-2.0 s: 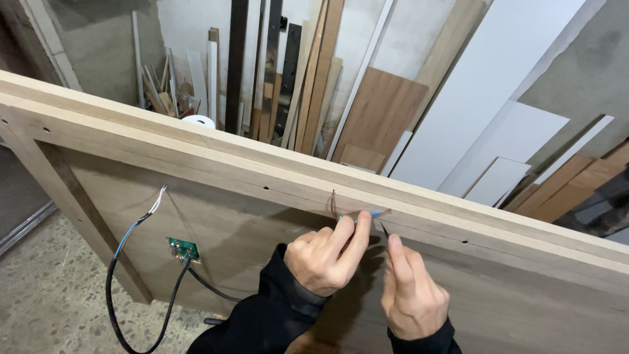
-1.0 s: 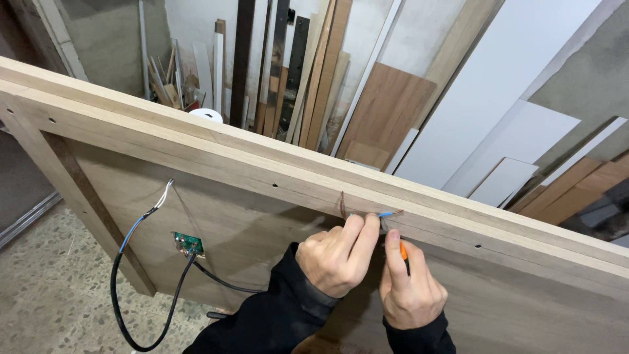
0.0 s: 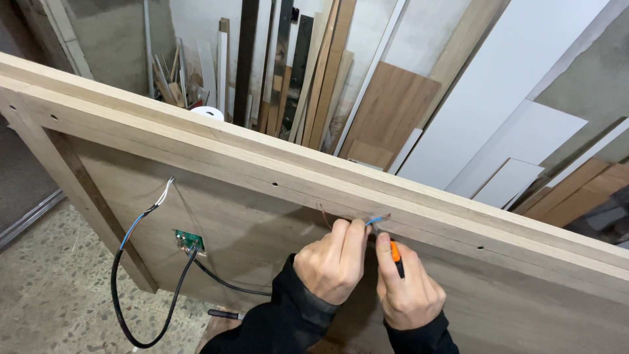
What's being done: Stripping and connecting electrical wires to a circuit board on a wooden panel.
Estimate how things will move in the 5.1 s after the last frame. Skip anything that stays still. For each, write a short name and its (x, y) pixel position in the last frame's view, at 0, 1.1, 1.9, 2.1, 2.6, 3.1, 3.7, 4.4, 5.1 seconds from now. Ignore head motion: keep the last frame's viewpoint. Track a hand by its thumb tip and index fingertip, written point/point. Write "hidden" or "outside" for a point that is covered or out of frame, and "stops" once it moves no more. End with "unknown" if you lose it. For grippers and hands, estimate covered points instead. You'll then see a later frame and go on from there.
orange and black utility knife: (396, 256) (395, 251) (396, 250) (396, 249) (397, 249) (394, 248) (390, 248) (388, 251) (396, 296)
black cable with blue and brown wire ends: (370, 222) (354, 220) (351, 219) (351, 220) (352, 220) (352, 220) (349, 220) (345, 224) (330, 294)
left hand: (363, 230)/(358, 218) (350, 227)/(344, 224) (352, 226)/(344, 225) (349, 226)/(344, 224) (350, 227)/(348, 226) (351, 226)/(350, 227) (351, 224)/(348, 229) (347, 226)/(337, 233) (320, 299)/(316, 297)
right hand: (388, 255)/(382, 232) (399, 254)/(366, 228) (404, 249)/(365, 228) (405, 247)/(365, 227) (409, 247)/(367, 226) (404, 247)/(363, 223) (403, 247)/(359, 224) (398, 250)/(355, 227) (359, 297)/(360, 270)

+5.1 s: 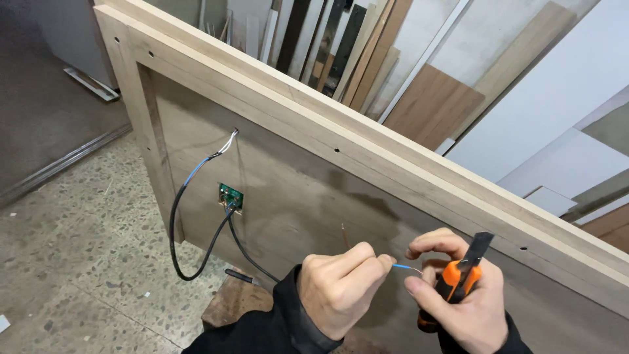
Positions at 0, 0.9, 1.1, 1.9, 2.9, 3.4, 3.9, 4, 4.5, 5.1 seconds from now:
orange and black utility knife: (453, 283) (389, 336) outside (399, 319) (319, 307) stops
black cable with blue and brown wire ends: (396, 265) (350, 324) (348, 330) (330, 321) (308, 318) (305, 329) (304, 337) (305, 338) (303, 341) (307, 348)
left hand: (384, 269)/(383, 265) (335, 323)/(342, 318) (328, 325)/(340, 321) (317, 325)/(318, 318) (297, 320)/(297, 311) (296, 330)/(295, 318) (293, 338)/(294, 323) (293, 338)/(295, 324) (292, 339)/(293, 324) (290, 347)/(289, 326)
right hand: (412, 279)/(416, 254) (369, 328)/(364, 319) (356, 340)/(376, 328) (364, 316)/(374, 296) (308, 313)/(321, 310) (303, 328)/(311, 324) (297, 331)/(309, 331) (297, 332)/(311, 331) (295, 331)/(307, 330) (299, 340)/(304, 337)

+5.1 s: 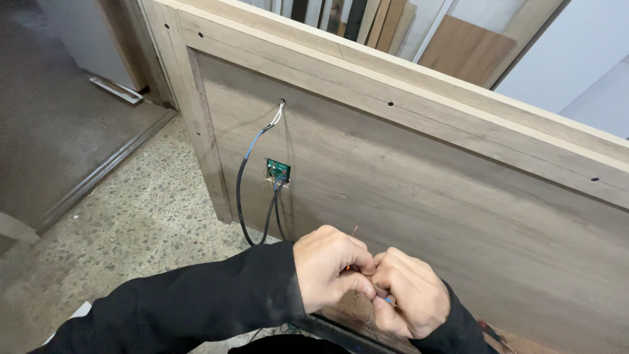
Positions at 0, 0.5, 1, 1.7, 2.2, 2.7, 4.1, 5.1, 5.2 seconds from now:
orange and black utility knife: (363, 279) (363, 279) (363, 279) (363, 279) hidden hidden (455, 239) (426, 285) (423, 286)
black cable with blue and brown wire ends: (385, 298) (383, 300) (394, 325) (411, 288) (400, 261) (410, 258) (402, 274) (420, 238) (420, 236)
left hand: (370, 298)/(364, 280) (372, 300)/(368, 281) (372, 313)/(370, 300) (409, 291)/(405, 287) (394, 270)/(394, 261) (397, 268)/(404, 261) (401, 279)/(402, 267) (414, 245)/(411, 235) (415, 244)/(412, 234)
right hand: (376, 292)/(381, 289) (382, 298)/(384, 294) (393, 321)/(405, 315) (382, 302)/(389, 292) (342, 286)/(344, 277) unknown

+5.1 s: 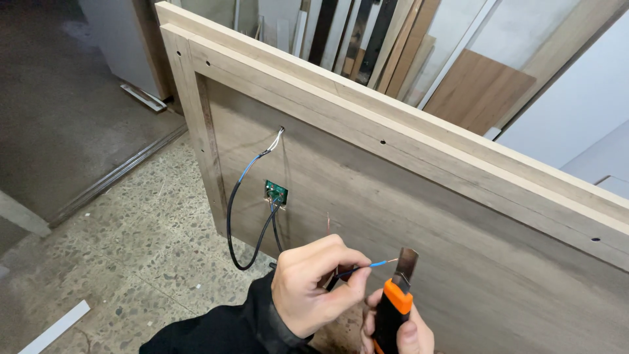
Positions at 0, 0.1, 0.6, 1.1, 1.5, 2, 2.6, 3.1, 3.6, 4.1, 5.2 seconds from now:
orange and black utility knife: (391, 315) (388, 315) (379, 311) (396, 299) (387, 296) (384, 296) (383, 285) (383, 279) (384, 284) (387, 280) (405, 284)
black cable with blue and brown wire ends: (371, 265) (373, 263) (372, 260) (371, 256) (375, 258) (373, 258) (375, 256) (373, 253) (372, 254) (377, 258) (378, 276)
left hand: (366, 272)/(362, 261) (367, 271)/(364, 261) (367, 267)/(365, 258) (366, 261)/(363, 253) (368, 264)/(365, 256) (368, 264)/(366, 255) (370, 259)/(367, 250) (369, 257)/(365, 252) (366, 256)/(364, 252) (370, 258)/(370, 259) (370, 277)/(375, 284)
right hand: (415, 322)/(375, 297) (418, 320)/(368, 301) (417, 317)/(360, 310) (380, 300)/(399, 285) (367, 298)/(378, 280) (362, 295)/(372, 280) (363, 280)/(386, 264) (365, 274)/(385, 262) (362, 280)/(384, 268) (369, 271)/(390, 262) (379, 266)/(404, 258)

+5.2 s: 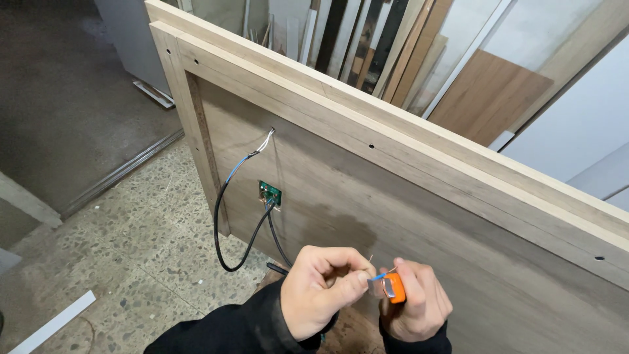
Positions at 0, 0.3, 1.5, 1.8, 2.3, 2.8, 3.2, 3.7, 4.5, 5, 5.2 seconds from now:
orange and black utility knife: (395, 289) (403, 289) (553, 177) (539, 161) (553, 174) stops
black cable with blue and brown wire ends: (374, 278) (374, 286) (352, 285) (356, 284) (359, 283) (388, 283) (392, 292) (396, 298) (397, 304) (396, 309) (396, 310)
left hand: (366, 279)/(372, 286) (364, 282)/(373, 292) (345, 288)/(345, 290) (346, 287)/(345, 290) (353, 287)/(351, 289) (380, 286)/(378, 282) (384, 297)/(381, 287) (385, 297)/(384, 285) (377, 304)/(385, 286) (378, 315)/(385, 294) (379, 316)/(383, 293)
right hand: (377, 267)/(402, 260) (398, 256)/(415, 255) (525, 201)/(545, 156) (504, 188)/(523, 142) (516, 192)/(570, 134) (389, 307)/(398, 272) (391, 302)/(405, 285) (390, 305)/(401, 296) (388, 308)/(403, 304) (395, 313)/(403, 312) (398, 318)/(404, 317)

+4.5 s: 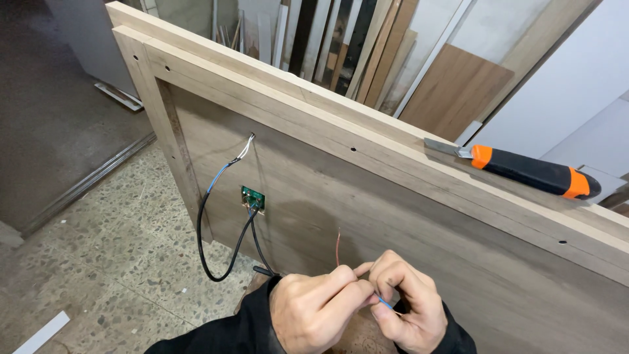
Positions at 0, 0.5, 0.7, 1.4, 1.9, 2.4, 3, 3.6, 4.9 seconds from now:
black cable with blue and brown wire ends: (380, 299) (379, 304) (379, 305) (379, 306) (377, 307) (355, 278) (362, 305) (345, 264) (361, 289)
left hand: (361, 301)/(368, 283) (362, 312)/(368, 290) (363, 312)/(366, 290) (361, 309)/(368, 290) (357, 309)/(363, 290) (335, 291)/(343, 268) (339, 316)/(348, 293) (332, 268)/(333, 263) (354, 287)/(351, 260)
right hand: (372, 304)/(387, 298) (379, 308)/(387, 306) (381, 313)/(388, 311) (387, 317)/(391, 313) (387, 318)/(390, 314) (399, 309)/(389, 287) (377, 312)/(388, 316) (415, 284)/(391, 244) (370, 269)/(367, 262)

